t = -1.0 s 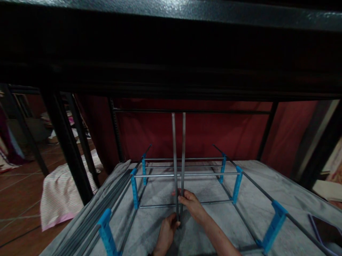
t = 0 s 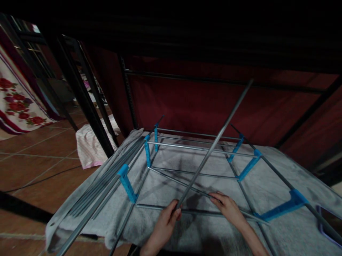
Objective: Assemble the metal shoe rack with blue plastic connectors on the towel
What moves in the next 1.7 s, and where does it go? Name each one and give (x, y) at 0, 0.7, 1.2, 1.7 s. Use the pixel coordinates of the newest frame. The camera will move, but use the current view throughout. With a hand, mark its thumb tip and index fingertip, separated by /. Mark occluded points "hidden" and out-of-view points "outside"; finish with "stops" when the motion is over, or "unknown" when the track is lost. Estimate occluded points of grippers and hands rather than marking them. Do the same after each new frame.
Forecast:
gray metal rod: (215, 142) (200, 167) (189, 184) (192, 167)
gray metal rod: (200, 192) (189, 189) stops
right hand: (210, 198)/(206, 195) (206, 192)/(202, 190) (208, 171)/(208, 171) (210, 161)/(211, 161)

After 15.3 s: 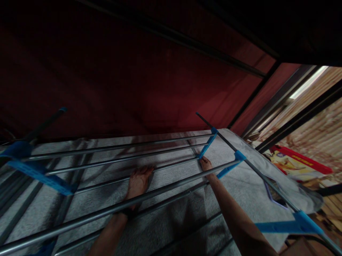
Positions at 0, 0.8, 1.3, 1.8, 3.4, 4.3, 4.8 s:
left hand: (145, 175)/(153, 168) (146, 175)/(153, 169) (148, 174)/(154, 168) (150, 175)/(157, 164) (72, 198)/(73, 195) (80, 194)/(59, 194) (90, 187)/(86, 184)

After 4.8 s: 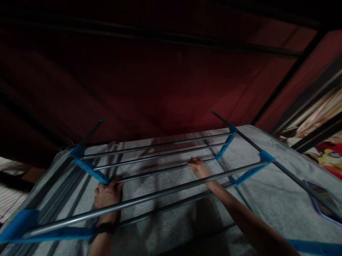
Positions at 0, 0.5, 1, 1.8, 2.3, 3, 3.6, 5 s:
right hand: (189, 167)/(185, 167) (205, 166)/(204, 161) unknown

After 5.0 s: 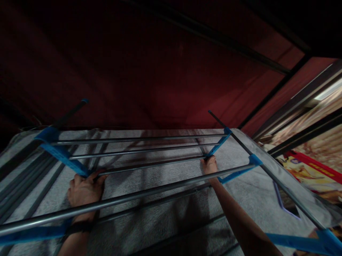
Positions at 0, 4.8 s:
gray metal rod: (158, 164) (162, 171)

